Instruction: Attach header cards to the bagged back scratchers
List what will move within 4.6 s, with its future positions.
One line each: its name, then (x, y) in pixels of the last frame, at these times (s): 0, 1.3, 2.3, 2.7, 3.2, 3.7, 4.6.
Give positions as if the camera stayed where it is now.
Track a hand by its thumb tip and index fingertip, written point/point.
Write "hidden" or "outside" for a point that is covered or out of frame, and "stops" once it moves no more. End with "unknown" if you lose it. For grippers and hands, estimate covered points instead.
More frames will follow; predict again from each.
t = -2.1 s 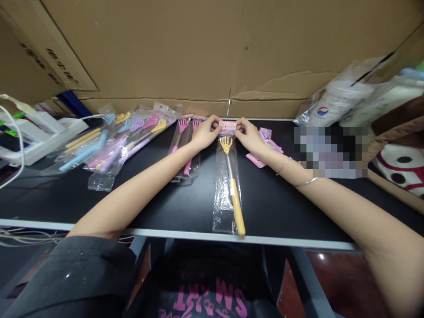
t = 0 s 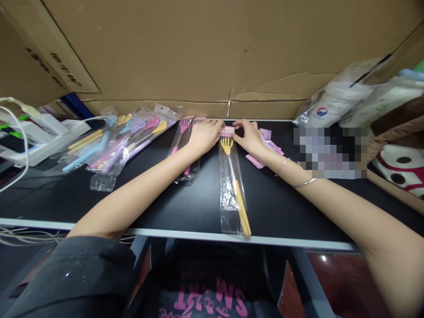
bagged yellow back scratcher: (233, 183) (233, 186) (235, 185) (234, 184) (230, 183) (209, 153) (184, 151)
pink header card: (227, 131) (224, 134) (223, 133) (223, 134) (223, 133) (217, 98) (187, 115)
left hand: (219, 133)/(221, 129) (232, 179)/(237, 180) (223, 177)/(242, 181) (226, 181)/(241, 181) (233, 179)/(232, 179) (208, 149)/(216, 153) (167, 135)/(179, 131)
right hand: (232, 135)/(232, 127) (234, 133)/(228, 134) (234, 137)/(226, 136) (233, 136)/(226, 136) (233, 136)/(227, 135) (236, 137)/(230, 134) (236, 136)/(231, 136)

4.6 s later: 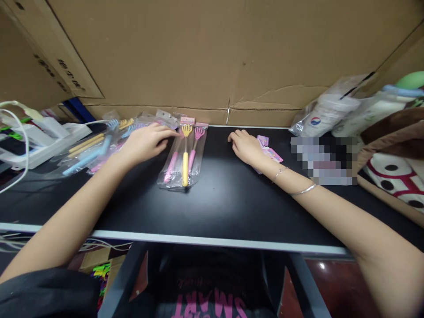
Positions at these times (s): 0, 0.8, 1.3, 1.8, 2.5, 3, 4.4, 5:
bagged purple back scratcher: hidden (122, 154) (147, 123) (222, 157) (216, 169) (225, 179) (237, 190) (236, 190)
left hand: (168, 140)/(180, 136) (143, 141)/(132, 135) (154, 114)/(153, 107) (232, 144)/(229, 130) (233, 152)/(224, 152) unknown
right hand: (235, 142)/(230, 142) (234, 143)/(230, 143) (235, 143)/(230, 142) (238, 141)/(234, 138) (234, 139)/(230, 140) (233, 132)/(229, 133) (250, 126)/(247, 131) (253, 147)/(253, 142)

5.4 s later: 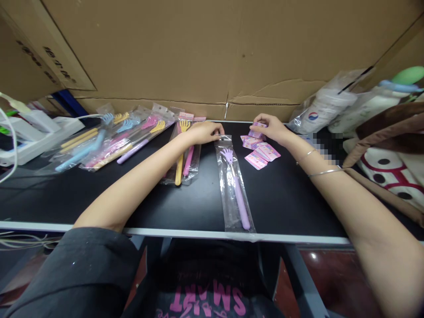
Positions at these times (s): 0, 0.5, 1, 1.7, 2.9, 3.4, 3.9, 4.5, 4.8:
pink and purple header card with white back: (257, 131) (242, 126) (231, 127) (233, 125) (229, 128) stops
left hand: (219, 137)/(221, 135) (223, 129)/(223, 133) (221, 131)/(227, 129) (223, 138)/(226, 132) (220, 134)/(227, 131) (221, 133)/(227, 129) stops
right hand: (247, 128)/(253, 126) (236, 117)/(241, 129) (228, 125)/(229, 129) (231, 122)/(229, 126) (231, 129)/(227, 126) (230, 132)/(228, 125) (233, 132)/(230, 124) stops

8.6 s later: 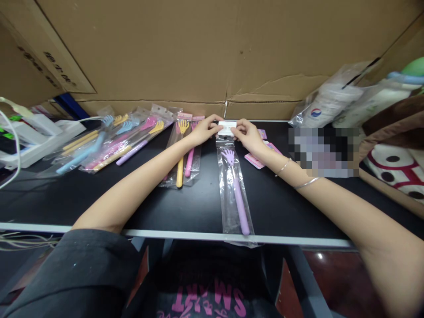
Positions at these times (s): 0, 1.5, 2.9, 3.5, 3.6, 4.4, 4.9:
pink and purple header card with white back: (227, 128) (227, 132) (226, 135) (226, 136) stops
left hand: (222, 128)/(223, 125) (222, 131)/(224, 126) (224, 127)/(223, 131) stops

